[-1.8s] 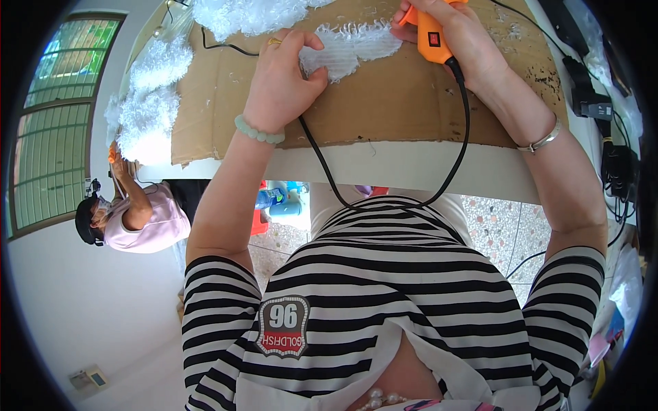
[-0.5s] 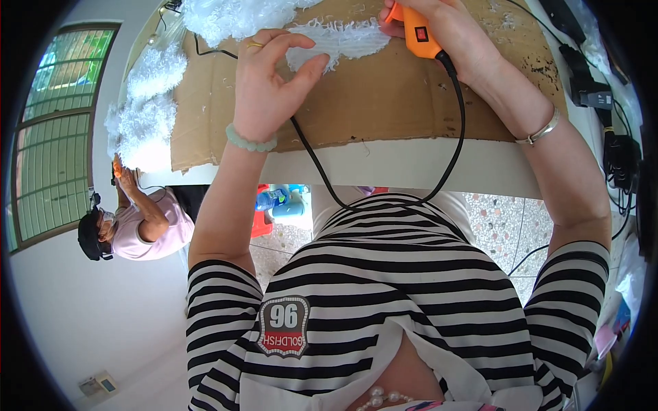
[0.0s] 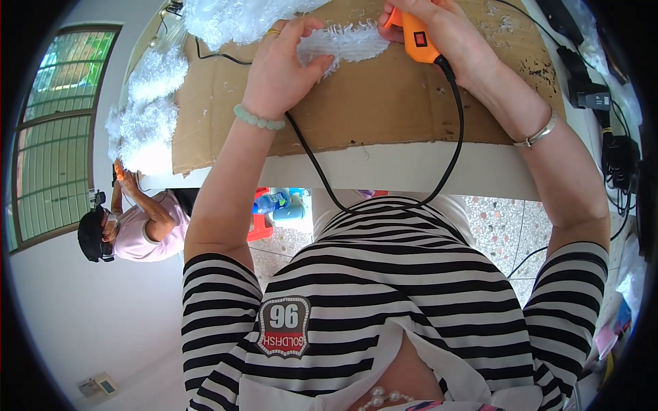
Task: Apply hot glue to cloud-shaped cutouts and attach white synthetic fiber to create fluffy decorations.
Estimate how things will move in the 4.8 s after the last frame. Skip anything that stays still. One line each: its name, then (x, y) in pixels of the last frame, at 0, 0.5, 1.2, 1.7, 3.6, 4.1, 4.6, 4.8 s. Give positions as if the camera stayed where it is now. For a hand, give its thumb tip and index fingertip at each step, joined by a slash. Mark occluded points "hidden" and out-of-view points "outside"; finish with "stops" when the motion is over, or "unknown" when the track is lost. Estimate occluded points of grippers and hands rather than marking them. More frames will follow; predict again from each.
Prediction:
orange hot glue gun: (415, 23) (431, 8) (408, 6) outside outside outside outside outside
white cutout with fluffy fiber: (341, 44) (344, 46) (341, 49) (333, 52) (333, 52) (340, 44) (318, 52) (324, 46)
left hand: (327, 56)/(321, 31) (331, 54)/(329, 20) (333, 55)/(326, 29) (323, 30)/(327, 25) (355, 36)/(361, 30) (348, 40)/(345, 28) (365, 49)/(364, 44) (355, 43)/(352, 42)
right hand: outside/(380, 2) outside outside outside outside outside outside outside

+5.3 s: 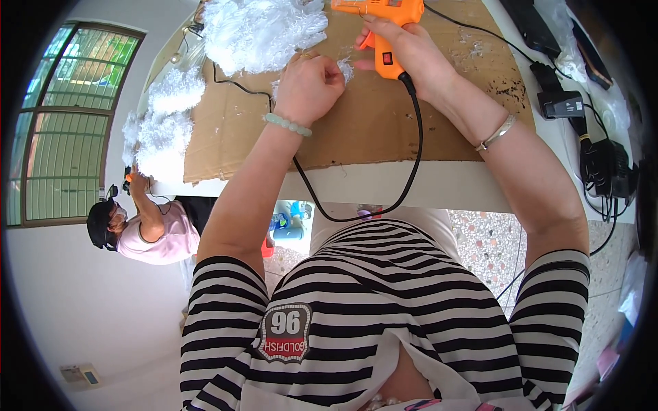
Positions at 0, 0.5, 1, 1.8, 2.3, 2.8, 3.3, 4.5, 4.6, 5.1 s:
orange hot glue gun: (387, 25) (366, 26) (367, 28) (363, 30) (364, 24) (355, 31) stops
white cutout with fluffy fiber: (313, 80) (315, 81) (318, 81) (312, 83) (314, 76) (311, 82) (324, 74) (318, 74) (319, 74) (324, 73)
left hand: (335, 76)/(333, 77) (339, 75)/(335, 72) (333, 95)/(332, 87) (339, 83)/(335, 78) (330, 78)/(317, 62) (312, 61)/(304, 50) (322, 90)/(324, 85) (319, 87)/(318, 77) (319, 86)/(318, 77) (315, 78)/(313, 75)
right hand: (369, 20)/(362, 29) (348, 21)/(344, 32) (352, 24)/(344, 35) (345, 25)/(340, 36) (344, 17)/(340, 29) (339, 26)/(335, 39) (344, 28)/(338, 41) (339, 30)/(335, 43) stops

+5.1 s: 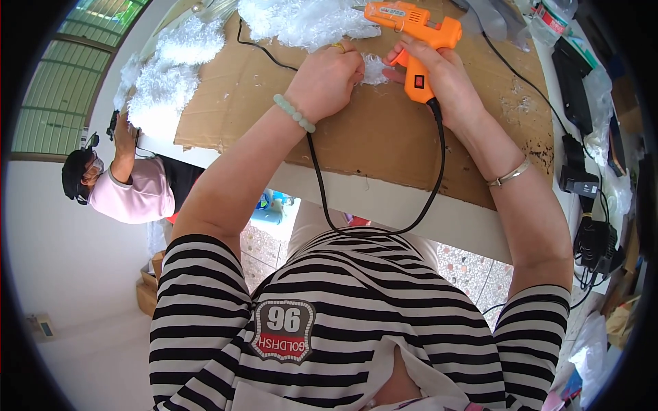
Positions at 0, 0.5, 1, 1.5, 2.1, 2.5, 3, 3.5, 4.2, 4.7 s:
orange hot glue gun: (419, 45) (418, 44) (421, 43) (444, 38) (439, 38) stops
white cutout with fluffy fiber: (366, 70) (351, 73) (357, 72) (372, 72) (348, 71) stops
left hand: (355, 72)/(355, 69) (338, 58)/(337, 48) (354, 70)/(350, 62) (367, 65)/(378, 60) (301, 46)/(304, 43) (310, 53)/(307, 49) (300, 48)/(318, 40) (301, 58)/(322, 50) (341, 75)/(321, 57) (342, 78)/(324, 48)
right hand: (406, 36)/(394, 46) (403, 39)/(393, 45) (408, 36)/(395, 43) (433, 27)/(422, 36) (428, 28)/(416, 38) (423, 32)/(412, 40) stops

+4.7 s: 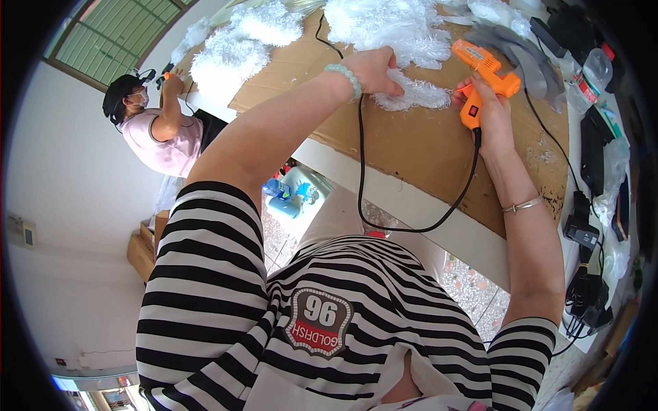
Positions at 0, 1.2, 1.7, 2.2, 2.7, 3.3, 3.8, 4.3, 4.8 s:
white cutout with fluffy fiber: (409, 92) (275, 59) stops
left hand: (398, 96)/(389, 66) (251, 58)/(243, 57) (285, 75)/(283, 61) (288, 107)/outside (133, 52)/(92, 23) (83, 180)/(51, 176) (263, 123)/(274, 109) (225, 275)/(275, 270) (231, 311)/(271, 302)
right hand: (474, 75)/(465, 78) (477, 76)/(467, 79) (479, 77)/(469, 82) (479, 83)/(468, 89) (479, 83)/(474, 88) (483, 82)/(474, 89) (481, 91)/(471, 97) (485, 84)/(476, 90) (485, 85)/(477, 91)

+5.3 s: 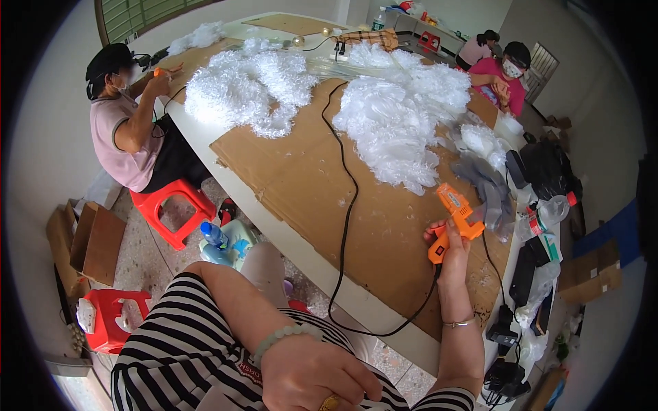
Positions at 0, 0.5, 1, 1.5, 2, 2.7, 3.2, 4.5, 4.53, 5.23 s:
orange hot glue gun: (453, 223) (453, 225) (455, 221) (461, 219) (453, 217) (462, 224) (456, 220) (489, 225) (489, 223) (478, 219)
left hand: outside outside outside (427, 387)/(432, 363) outside (388, 93)/(389, 84) (367, 86)/(362, 80) (416, 166)/(421, 166) (405, 164)/(409, 162) (420, 198)/(421, 192)
right hand: (451, 221)/(442, 223) (448, 222)/(438, 223) (452, 219)/(441, 221) (454, 218)/(444, 220) (449, 216)/(437, 218) (461, 220)/(448, 216) (456, 215)/(443, 213) (488, 215)/(480, 215) (487, 215)/(479, 214) (474, 213)/(468, 212)

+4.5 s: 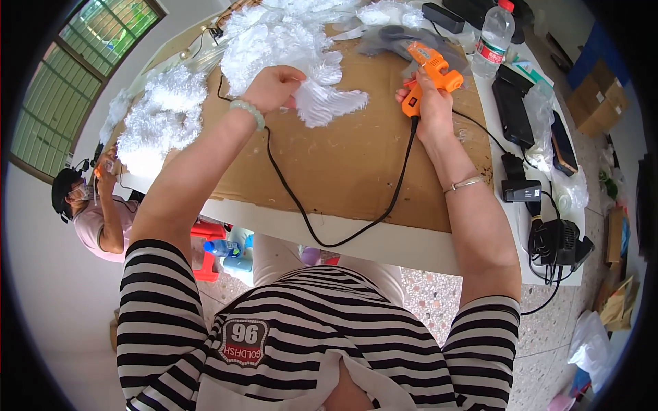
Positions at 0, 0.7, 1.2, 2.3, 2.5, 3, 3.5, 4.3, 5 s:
orange hot glue gun: (430, 76) (413, 78) (419, 72) (386, 88) (392, 84) (398, 82) (400, 80) (387, 86) (485, 89)
white ribbed cutout: (328, 102) (336, 103) (349, 118) (335, 135) (324, 135) (333, 132) (322, 130) (339, 139) (336, 144)
left hand: (300, 78)/(305, 75) (340, 97)/(340, 92) (335, 93)/(338, 86) (312, 128)/(309, 123) (291, 127)/(291, 111) (324, 154)/(328, 145) (346, 133)/(346, 124) (329, 168)/(337, 133) (351, 70)/(350, 58)
right hand: (420, 69)/(414, 74) (402, 75)/(397, 79) (399, 74)/(400, 71) (375, 87)/(367, 86) (382, 86)/(374, 85) (387, 82)/(380, 82) (390, 79)/(382, 81) (378, 85)/(370, 84) (477, 79)/(462, 74)

